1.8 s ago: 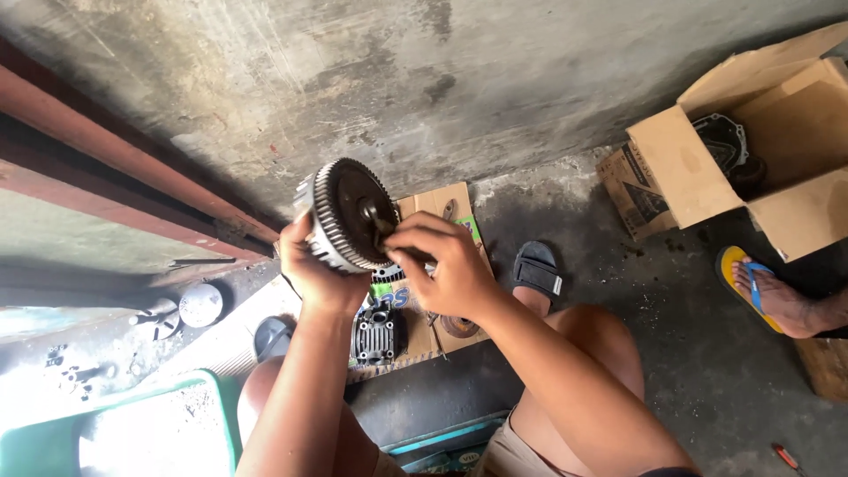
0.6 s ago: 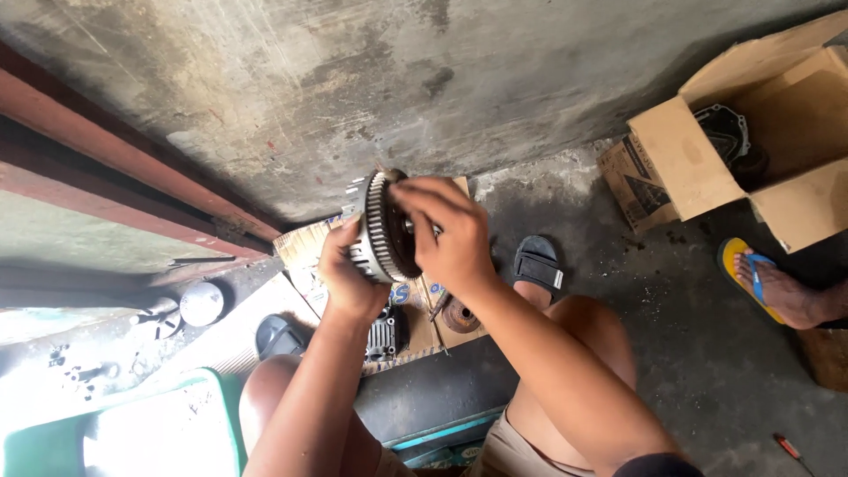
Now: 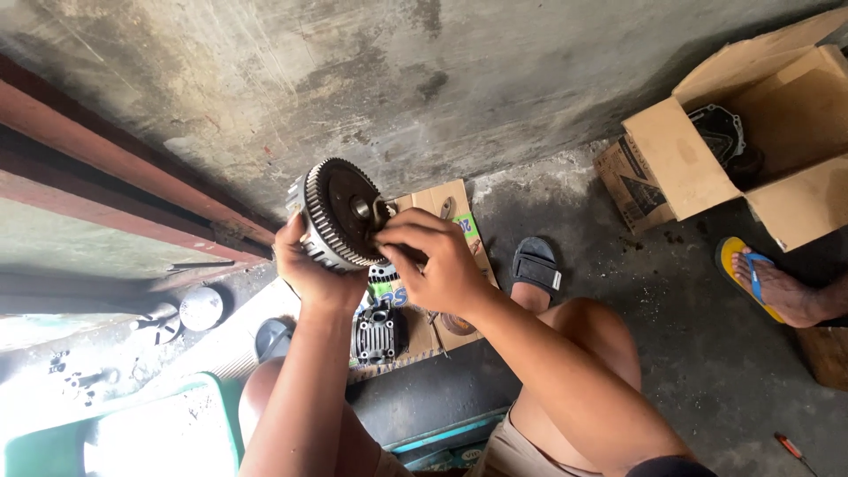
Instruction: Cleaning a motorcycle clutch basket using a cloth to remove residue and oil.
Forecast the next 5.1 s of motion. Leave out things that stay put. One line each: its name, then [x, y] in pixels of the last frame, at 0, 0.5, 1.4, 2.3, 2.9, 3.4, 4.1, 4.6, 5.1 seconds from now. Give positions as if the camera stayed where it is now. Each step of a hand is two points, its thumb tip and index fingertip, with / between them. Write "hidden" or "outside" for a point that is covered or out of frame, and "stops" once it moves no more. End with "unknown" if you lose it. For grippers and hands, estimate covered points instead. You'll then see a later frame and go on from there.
metal clutch basket with toothed gear: [339, 215] [369, 223] [359, 220] [329, 211] [368, 223] [337, 215] [361, 221] [380, 228] [378, 230]
small oily brown cloth: [382, 220] [383, 214] [372, 212] [371, 234] [396, 208] [390, 203] [374, 228] [414, 190] [407, 197]
left hand: [297, 218]/[332, 189] [337, 220]/[366, 206] [328, 211]/[357, 193] [287, 217]/[317, 184] [340, 214]/[366, 196] [284, 222]/[324, 177] [315, 214]/[358, 185] [337, 210]/[382, 185] [346, 210]/[387, 195]
right hand: [386, 242]/[372, 242] [395, 215]/[376, 212] [380, 226]/[367, 217] [379, 244]/[364, 240] [403, 203]/[386, 191] [402, 215]/[390, 203] [382, 233]/[370, 226] [427, 193]/[412, 187] [402, 210]/[395, 208]

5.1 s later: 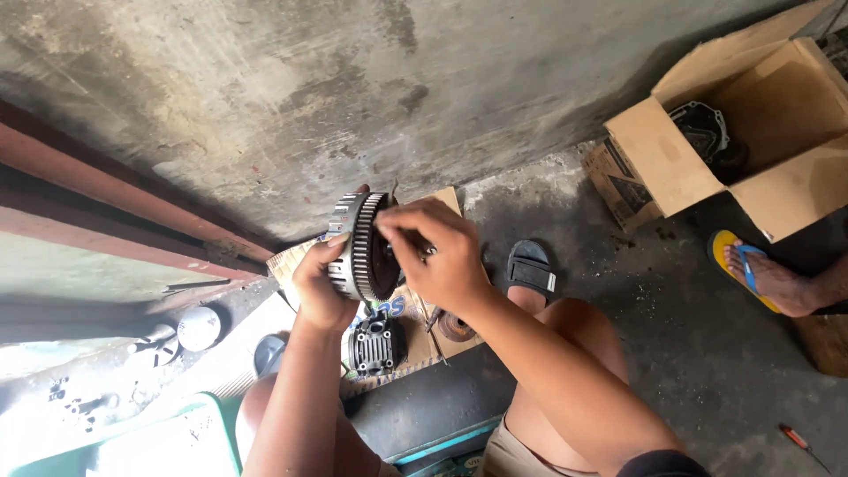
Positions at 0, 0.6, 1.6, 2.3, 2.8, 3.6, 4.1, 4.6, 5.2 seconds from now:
metal clutch basket with toothed gear: [363, 245] [360, 240] [324, 233] [368, 237] [358, 238] [321, 229] [369, 238] [354, 240] [337, 234]
small oily brown cloth: [388, 212] [373, 235] [375, 244] [389, 213] [372, 207] [371, 257] [388, 217] [371, 210] [388, 228]
left hand: [331, 226]/[371, 210] [319, 221]/[359, 230] [280, 242]/[308, 209] [357, 235]/[368, 198] [320, 222]/[350, 207] [288, 236]/[308, 213] [359, 232]/[375, 199] [318, 223]/[349, 208] [289, 237]/[321, 209]
right hand: [384, 224]/[376, 223] [372, 245]/[374, 242] [381, 250]/[366, 243] [402, 212]/[389, 203] [380, 217]/[365, 205] [374, 262]/[368, 262] [405, 207]/[386, 201] [381, 214]/[367, 203] [392, 234]/[384, 237]

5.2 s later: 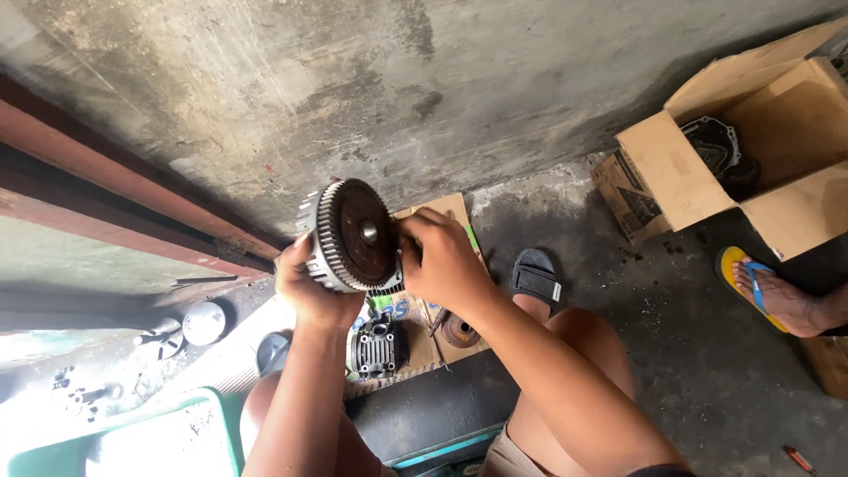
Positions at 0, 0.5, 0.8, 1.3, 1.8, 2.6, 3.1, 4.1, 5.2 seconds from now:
metal clutch basket with toothed gear: [348, 236] [343, 231] [368, 235] [344, 232] [371, 240] [372, 243] [375, 245] [361, 239] [327, 225]
small oily brown cloth: [399, 232] [391, 266] [383, 223] [372, 241] [391, 198] [391, 199] [392, 225] [406, 217] [379, 236]
left hand: [301, 237]/[333, 211] [308, 235]/[331, 218] [336, 221]/[366, 203] [307, 232]/[342, 207] [328, 229]/[364, 201] [337, 241]/[364, 230] [340, 222]/[373, 218] [330, 244]/[350, 180] [279, 230]/[313, 193]
right hand: [403, 238]/[394, 241] [390, 264]/[376, 265] [395, 223]/[378, 213] [375, 246]/[360, 243] [403, 204]/[389, 190] [409, 204]/[392, 197] [402, 217]/[386, 214] [415, 213]/[401, 212] [392, 237]/[379, 239]

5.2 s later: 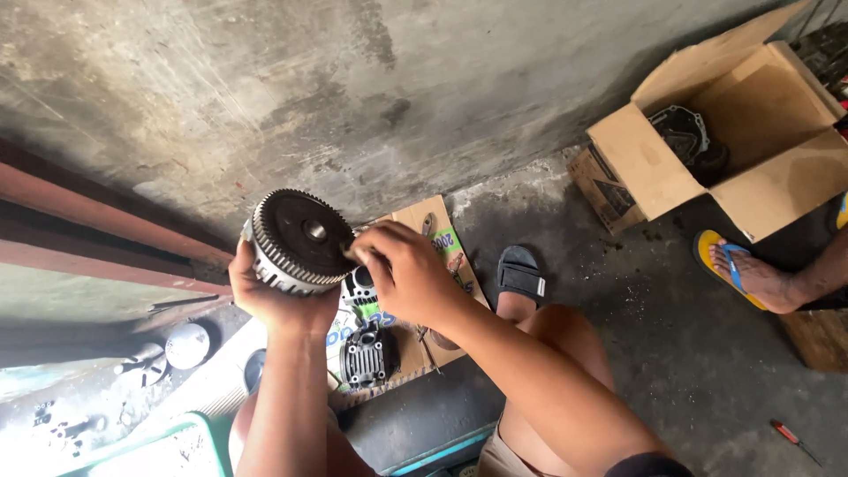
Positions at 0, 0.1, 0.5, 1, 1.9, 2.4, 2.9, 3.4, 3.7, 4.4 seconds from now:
metal clutch basket with toothed gear: [299, 241] [302, 243] [302, 242] [322, 250] [325, 249] [323, 249] [344, 254] [347, 251] [340, 245] [330, 247]
small oily brown cloth: [352, 249] [357, 238] [335, 250] [333, 241] [335, 236] [346, 235] [372, 244] [375, 223] [343, 274] [354, 224]
left hand: [250, 251]/[283, 210] [252, 250]/[286, 212] [252, 254]/[291, 208] [274, 243]/[308, 207] [277, 252]/[317, 219] [274, 256]/[309, 219] [306, 246]/[342, 225] [305, 250]/[336, 229] [290, 240]/[325, 228] [282, 250]/[316, 219]
right hand: [365, 249]/[353, 253] [369, 237]/[359, 238] [350, 263]/[340, 257] [348, 256]/[341, 247] [343, 259]/[333, 235] [345, 256]/[341, 225] [354, 243]/[358, 246] [367, 225]/[374, 233] [338, 283]/[351, 274] [357, 242]/[362, 238]

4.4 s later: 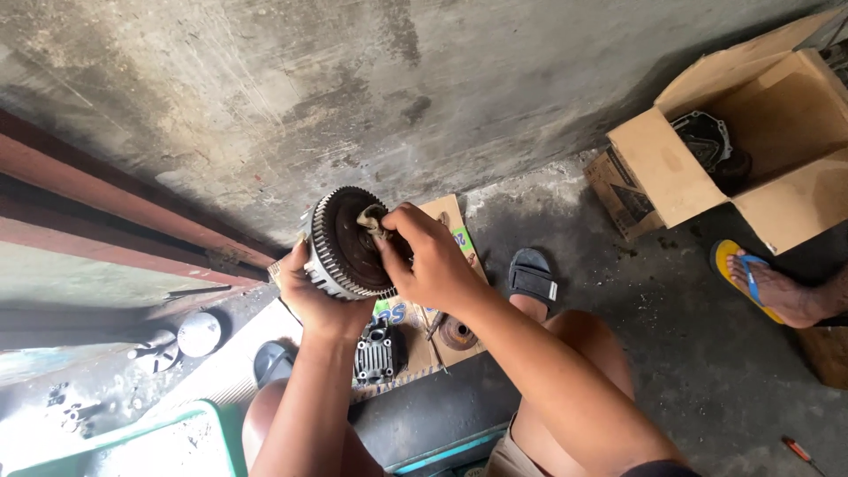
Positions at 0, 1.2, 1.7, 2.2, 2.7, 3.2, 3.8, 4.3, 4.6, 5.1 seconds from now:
metal clutch basket with toothed gear: [348, 242] [332, 240] [355, 240] [362, 247] [331, 234] [375, 245] [342, 238] [331, 238] [354, 240] [336, 236]
small oily brown cloth: [374, 220] [375, 238] [372, 225] [378, 220] [366, 249] [392, 221] [371, 216] [353, 253] [368, 242] [373, 231]
left hand: [301, 243]/[335, 214] [278, 244]/[318, 205] [315, 242]/[349, 215] [323, 229]/[355, 218] [291, 238]/[320, 210] [347, 237]/[371, 225] [291, 235]/[328, 203] [280, 235]/[319, 210] [323, 236]/[349, 217] [289, 248]/[320, 210]
right hand: [377, 238]/[381, 234] [385, 246]/[385, 246] [379, 229]/[379, 230] [384, 221]/[378, 211] [371, 254]/[366, 259] [397, 215]/[388, 208] [383, 228]/[379, 219] [370, 259]/[359, 253] [384, 242]/[367, 235] [389, 236]/[381, 233]

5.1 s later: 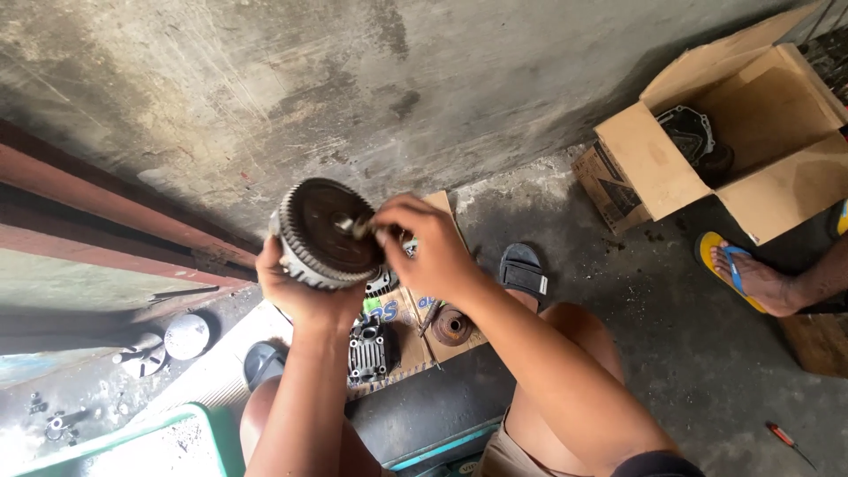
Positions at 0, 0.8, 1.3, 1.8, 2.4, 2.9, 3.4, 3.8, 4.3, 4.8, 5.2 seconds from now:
metal clutch basket with toothed gear: [326, 233] [344, 238] [350, 241] [327, 236] [364, 243] [332, 233] [359, 241] [333, 233] [333, 233] [329, 233] [323, 232]
small oily brown cloth: [363, 228] [381, 213] [365, 229] [372, 244] [386, 202] [358, 261] [383, 201] [366, 250] [347, 261] [352, 242] [375, 251]
left hand: [278, 246]/[309, 208] [295, 239]/[324, 204] [317, 244]/[344, 220] [278, 244]/[311, 205] [318, 244]/[351, 215] [284, 234]/[316, 208] [313, 241]/[340, 221] [281, 239]/[315, 203] [274, 230]/[322, 204] [275, 232]/[316, 200] [267, 235]/[310, 201]
right hand: [380, 233]/[371, 229] [391, 218]/[382, 214] [380, 231]/[366, 226] [375, 248]/[363, 244] [397, 204]/[387, 197] [364, 265]/[357, 269] [394, 203]/[386, 199] [375, 257]/[369, 259] [367, 267]/[355, 267] [375, 248]/[361, 251] [392, 250]/[379, 255]

